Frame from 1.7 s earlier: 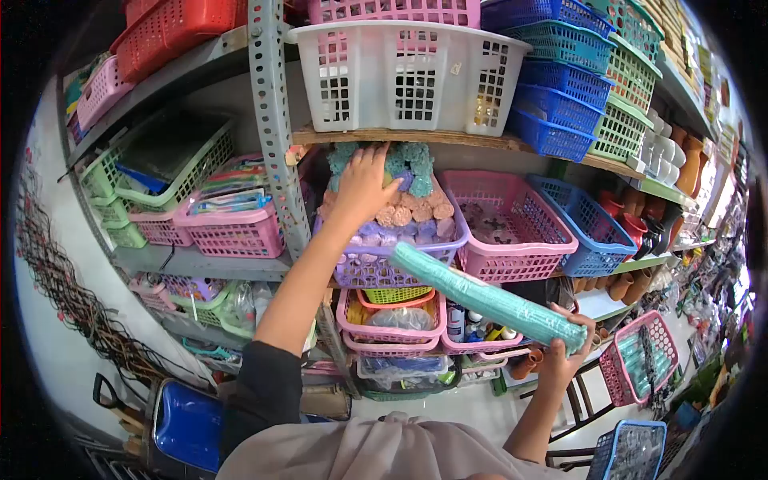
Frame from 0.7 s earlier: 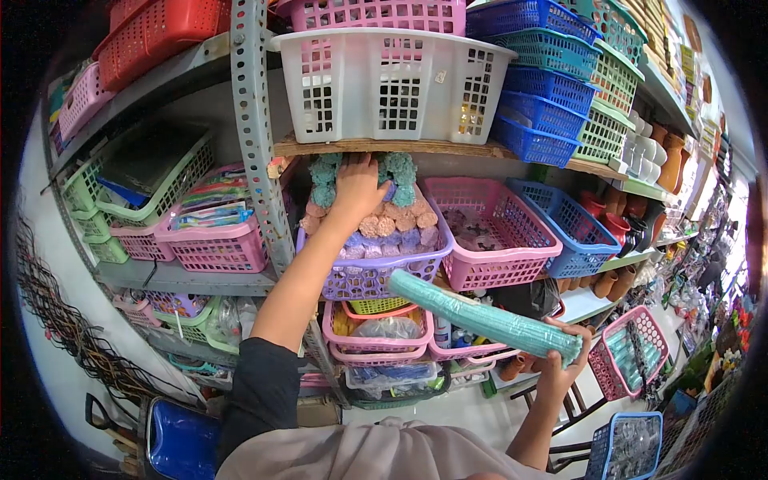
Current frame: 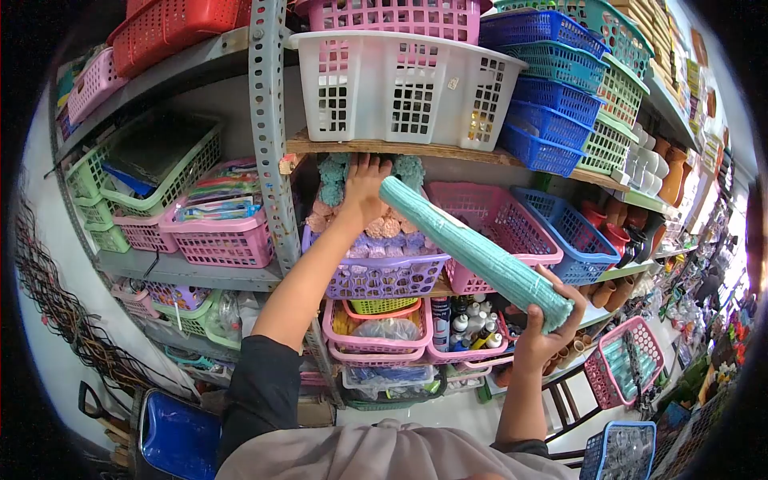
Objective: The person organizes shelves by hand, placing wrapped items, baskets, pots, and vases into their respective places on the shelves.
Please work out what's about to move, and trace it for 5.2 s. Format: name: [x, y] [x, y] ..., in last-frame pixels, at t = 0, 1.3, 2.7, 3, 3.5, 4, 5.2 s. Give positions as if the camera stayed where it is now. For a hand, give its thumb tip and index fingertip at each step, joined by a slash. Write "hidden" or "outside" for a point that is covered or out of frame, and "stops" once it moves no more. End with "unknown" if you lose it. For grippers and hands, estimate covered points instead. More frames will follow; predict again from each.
teal wrapped bundle: [475, 252] [406, 192] [366, 163] [369, 161] [369, 161] [369, 161] hidden
left hand: [385, 193]/[385, 162] [395, 202]/[389, 168] [393, 197]/[384, 177] [357, 179]/[360, 174] [366, 160]/[333, 139] [368, 165]/[336, 138] [570, 317]/[575, 316]
right hand: [530, 305]/[557, 286] [420, 222]/[433, 194] [376, 182]/[376, 158] [416, 176]/[422, 171] [401, 166]/[415, 150] [398, 168]/[410, 151] [615, 380]/[610, 379]

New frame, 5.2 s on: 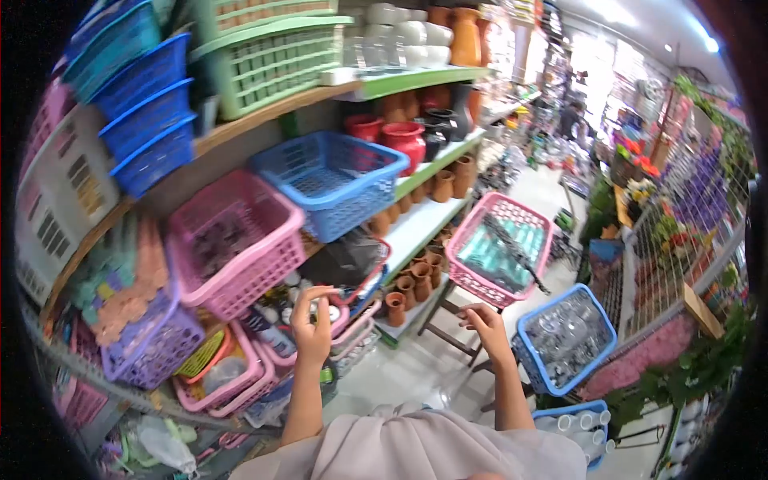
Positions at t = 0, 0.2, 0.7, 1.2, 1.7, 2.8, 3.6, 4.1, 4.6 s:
teal wrapped bundle: hidden hidden hidden hidden [501, 240] [510, 224] [503, 236] stops
gray fluffy duster: [514, 250] [514, 250] [514, 250] [515, 234] [570, 243] [518, 233] [537, 242] [509, 264] [513, 258]
left hand: [323, 299]/[331, 294] [429, 277]/[434, 274] [484, 260]/[487, 259] [496, 246]/[497, 245] [513, 261]/[502, 250] [496, 220]/[503, 236] [490, 234]/[499, 246] [491, 236]/[501, 246] [487, 240]/[493, 253]
right hand: [469, 312]/[462, 310] [503, 304]/[499, 303] [530, 278]/[535, 275] [524, 270]/[533, 267] [533, 272]/[539, 276] [537, 279]/[544, 276] [541, 299]/[548, 306] [541, 306]/[550, 310] [543, 305]/[552, 312]

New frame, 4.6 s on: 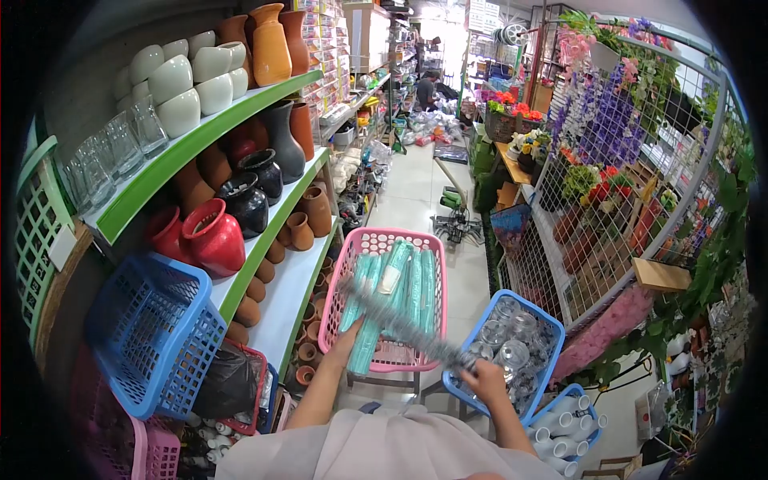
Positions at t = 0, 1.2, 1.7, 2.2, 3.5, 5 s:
teal wrapped bundle: [382, 304] [371, 313] [370, 311] [333, 333] outside hidden
gray fluffy duster: [404, 328] [432, 292] [372, 364] [399, 295] [394, 310] [394, 310]
left hand: [362, 318]/[378, 324] [358, 321]/[379, 327] [354, 318]/[360, 312] [320, 341]/[331, 334] outside unknown
right hand: [465, 366]/[479, 366] [463, 361]/[473, 360] [444, 377]/[452, 364] [435, 329]/[437, 318] outside unknown

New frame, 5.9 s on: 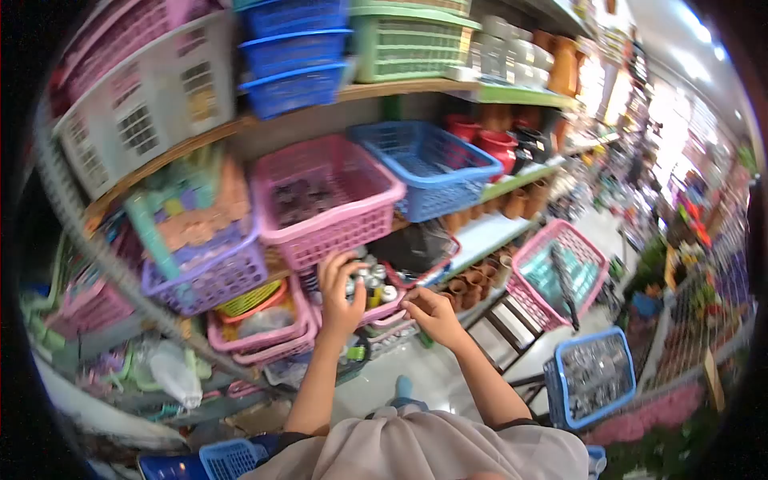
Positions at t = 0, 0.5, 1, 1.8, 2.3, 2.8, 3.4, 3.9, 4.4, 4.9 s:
teal wrapped bundle: hidden hidden [555, 245] [546, 255] [548, 255] [554, 252] [575, 245] [577, 253] [567, 258] [565, 256]
gray fluffy duster: [564, 282] [564, 282] [564, 282] [589, 261] [586, 261] [591, 262] [580, 267] [554, 289] [586, 277] [579, 278]
left hand: [359, 280]/[361, 268] [517, 275]/[523, 273] [537, 261]/[541, 259] [531, 268]/[529, 264] [535, 273]/[525, 257] [551, 254]/[551, 264] [557, 252]/[562, 265] [559, 255]/[565, 270] [550, 260]/[558, 269] [549, 260]/[553, 270]
right hand: [406, 305]/[405, 303] [546, 291]/[547, 292] [565, 309]/[572, 304] [568, 301]/[573, 305] [567, 302]/[573, 304] [569, 306]/[575, 302] [591, 320]/[597, 323] [586, 330]/[595, 331] stops

